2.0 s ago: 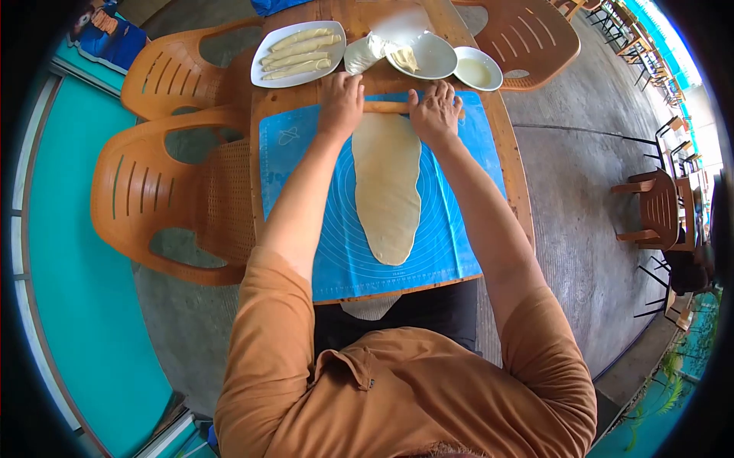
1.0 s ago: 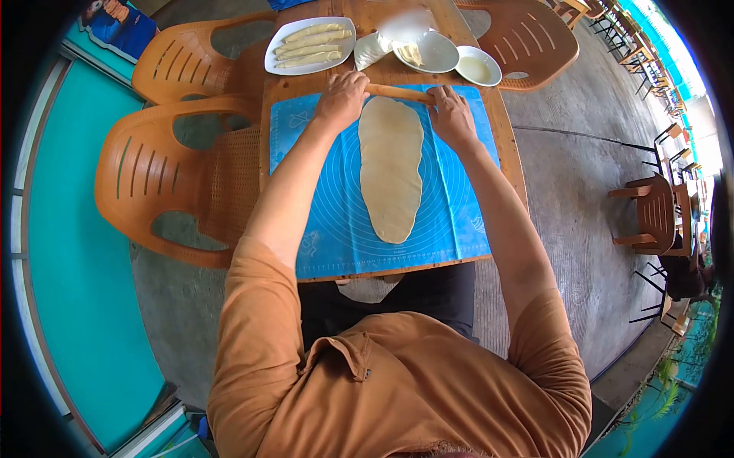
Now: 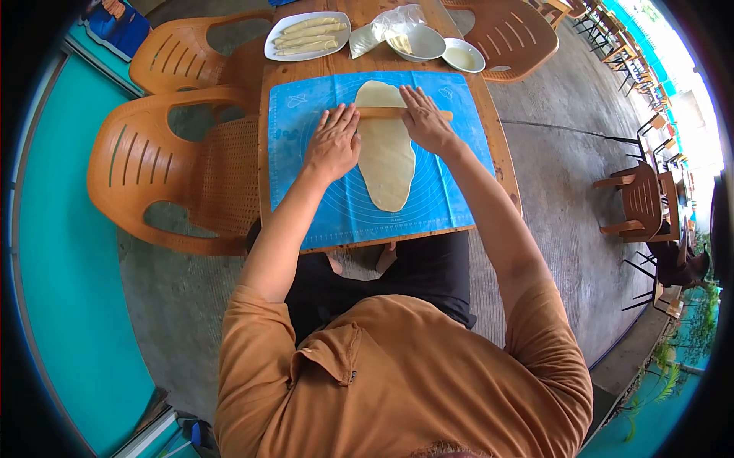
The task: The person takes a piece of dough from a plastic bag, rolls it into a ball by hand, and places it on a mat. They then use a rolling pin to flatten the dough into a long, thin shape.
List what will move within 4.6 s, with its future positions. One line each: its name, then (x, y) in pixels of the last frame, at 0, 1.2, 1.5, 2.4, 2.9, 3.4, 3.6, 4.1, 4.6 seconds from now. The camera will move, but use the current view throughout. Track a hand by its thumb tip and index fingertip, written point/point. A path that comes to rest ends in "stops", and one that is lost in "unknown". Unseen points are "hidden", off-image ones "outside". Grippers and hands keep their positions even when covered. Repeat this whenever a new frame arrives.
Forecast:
wooden rolling pin: (392, 113) (393, 148) (395, 160) (396, 175) (399, 195) (402, 207) (403, 213) (393, 224) (387, 164)
left hand: (356, 131)/(355, 108) (364, 144)/(353, 117) unknown
right hand: (402, 110)/(403, 88) (404, 138)/(411, 115) (409, 164)/(415, 137) (407, 154)/(417, 131) (413, 191)/(420, 163) (420, 212)/(425, 183) (423, 221)/(426, 192) (425, 226)/(422, 210) (405, 189)/(410, 176)

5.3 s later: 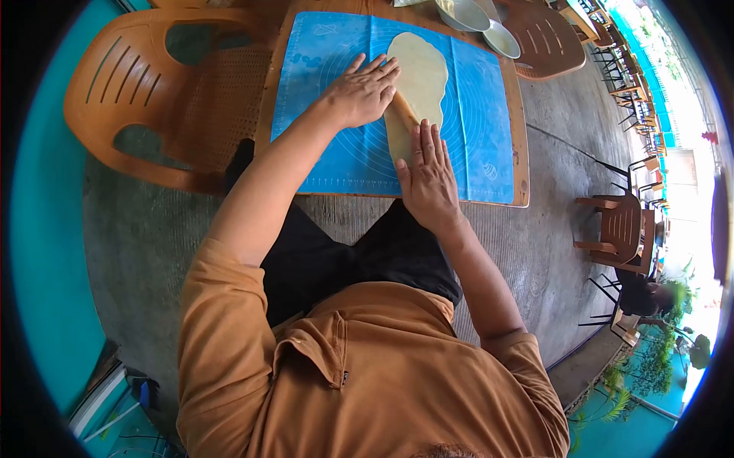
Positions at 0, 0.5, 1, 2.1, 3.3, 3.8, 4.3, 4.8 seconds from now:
wooden rolling pin: (407, 116) (396, 117) (388, 120) (372, 132) (421, 134) (414, 100) (414, 74) (421, 66)
left hand: (392, 85)/(394, 64) (379, 92)/(381, 70) (359, 99)/(365, 77) (351, 113)/(356, 82) (391, 159)/(390, 123) (396, 165)/(384, 138) (396, 174)/(386, 137) (398, 170)/(386, 137)
right hand: (400, 158)/(421, 123) (400, 160)/(419, 125) (372, 178)/(403, 138) (364, 192)/(378, 153) (411, 148)/(427, 115) (409, 78)/(424, 57) (414, 32)/(430, 18) (420, 44)/(433, 34)

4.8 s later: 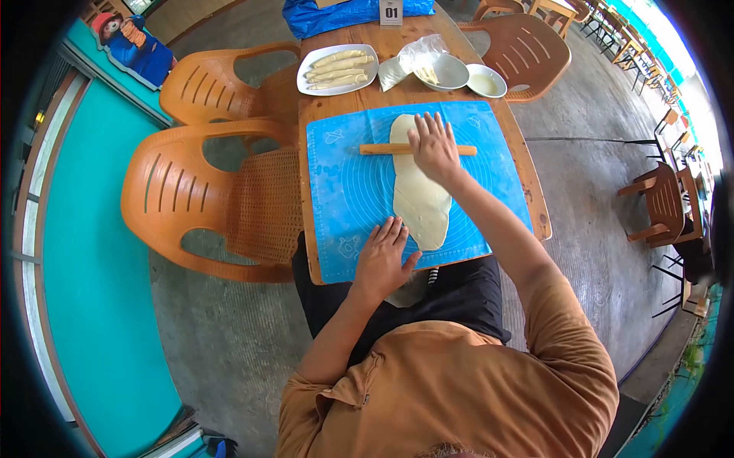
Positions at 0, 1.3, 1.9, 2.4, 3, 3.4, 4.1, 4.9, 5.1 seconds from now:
wooden rolling pin: (419, 149) (418, 120) (416, 114) (416, 107) (426, 207) (429, 211) (428, 233) (430, 248) (433, 228)
left hand: (419, 249)/(404, 224) (417, 251)/(405, 226) (417, 251)/(406, 227) (416, 250)/(405, 226) (399, 190)/(387, 168) (403, 204)/(388, 179) (410, 254)/(391, 218) (398, 257)/(402, 239) (400, 239)/(405, 218)
right hand: (410, 131)/(419, 114) (410, 120)/(422, 99) (439, 118)/(434, 110) (446, 114)/(445, 107) (456, 208)/(454, 195) (447, 182)/(457, 159) (453, 232)/(464, 201) (473, 251)/(463, 234) (477, 228)/(466, 214)

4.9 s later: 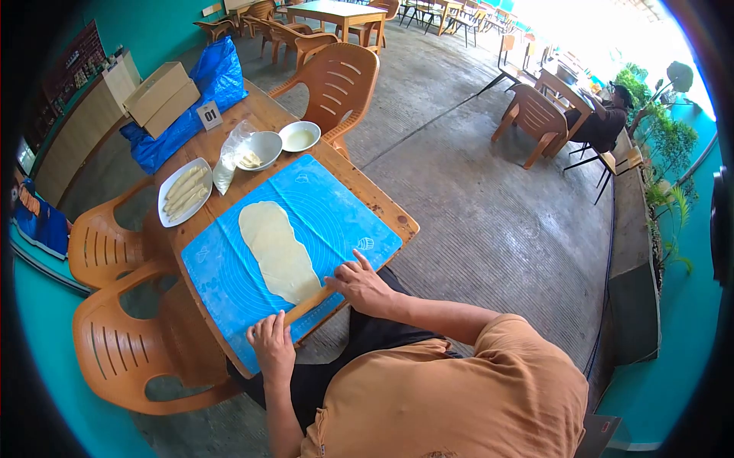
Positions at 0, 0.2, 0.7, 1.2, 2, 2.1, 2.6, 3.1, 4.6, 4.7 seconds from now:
wooden rolling pin: (307, 305) (298, 289) (282, 273) (287, 267) (287, 264) (288, 264) (292, 266) (301, 279) (286, 269) (287, 269)
left hand: (288, 326)/(281, 310) (279, 311)/(272, 294) (267, 295)/(259, 281) (272, 273)/(253, 260) (274, 265)/(257, 253) (274, 265)/(257, 253) (281, 272)/(260, 258) (301, 295)/(274, 277) (260, 275)/(249, 265) (256, 260)/(242, 251)
right hand: (345, 286)/(328, 278) (335, 267)/(320, 262) (310, 247)/(298, 242) (306, 258)/(295, 236) unknown

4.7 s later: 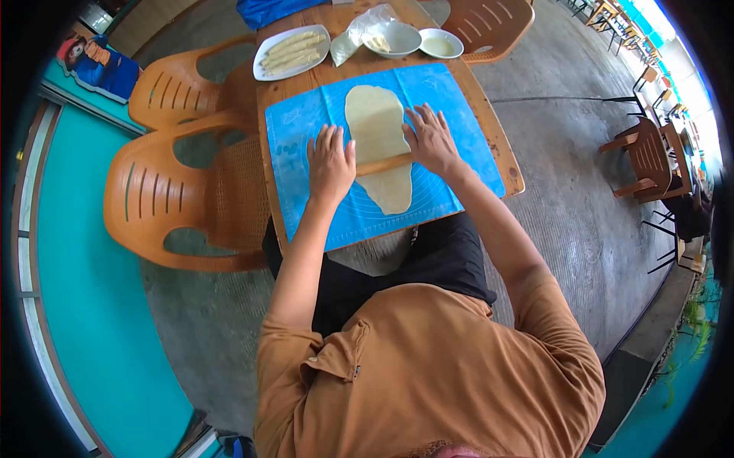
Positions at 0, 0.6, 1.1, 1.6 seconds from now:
wooden rolling pin: (384, 164) (393, 180) (399, 201) (401, 208)
left hand: (355, 142)/(343, 127) (368, 171)/(352, 148) (378, 214)/(363, 184) (365, 218)/(368, 202)
right hand: (407, 124)/(409, 107) (413, 158)/(416, 136) (429, 200)/(431, 171) (436, 207)/(430, 190)

